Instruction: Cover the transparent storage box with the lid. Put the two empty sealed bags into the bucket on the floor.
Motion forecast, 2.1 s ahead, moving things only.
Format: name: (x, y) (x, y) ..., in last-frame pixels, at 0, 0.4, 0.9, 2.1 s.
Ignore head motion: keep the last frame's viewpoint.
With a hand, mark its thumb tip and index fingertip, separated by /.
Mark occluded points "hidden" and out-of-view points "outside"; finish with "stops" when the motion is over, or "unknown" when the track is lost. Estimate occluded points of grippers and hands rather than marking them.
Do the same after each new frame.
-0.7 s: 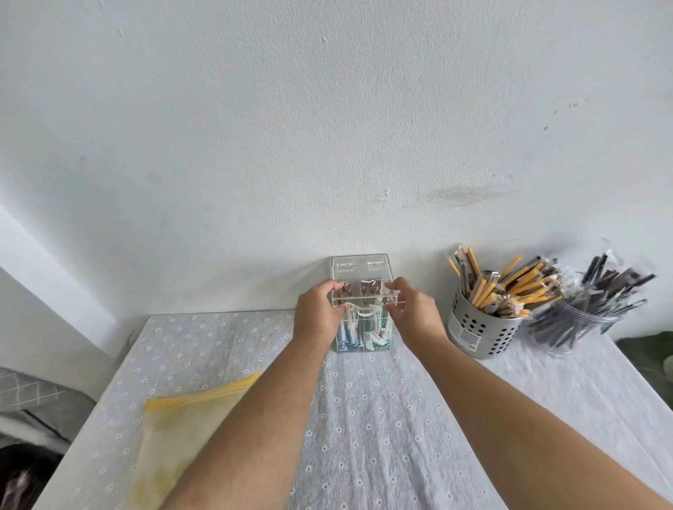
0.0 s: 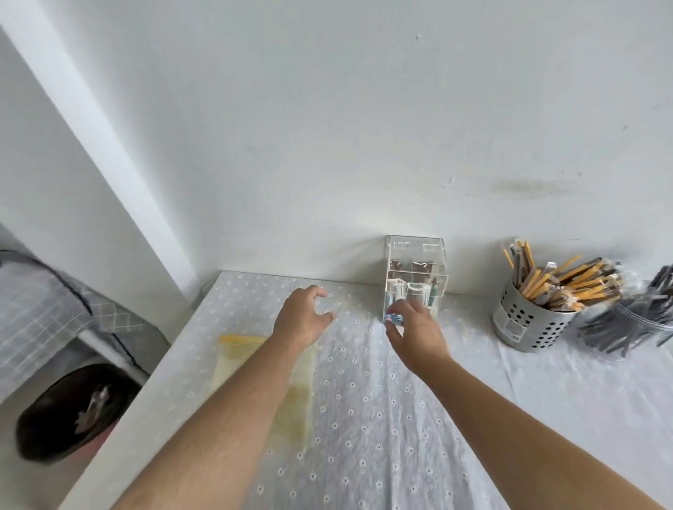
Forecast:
left hand: (334, 313)/(326, 294) (240, 390)/(206, 368) (229, 376)/(222, 374) unknown
right hand: (387, 320)/(387, 312) (301, 395)/(316, 373) (295, 374)/(299, 372) unknown

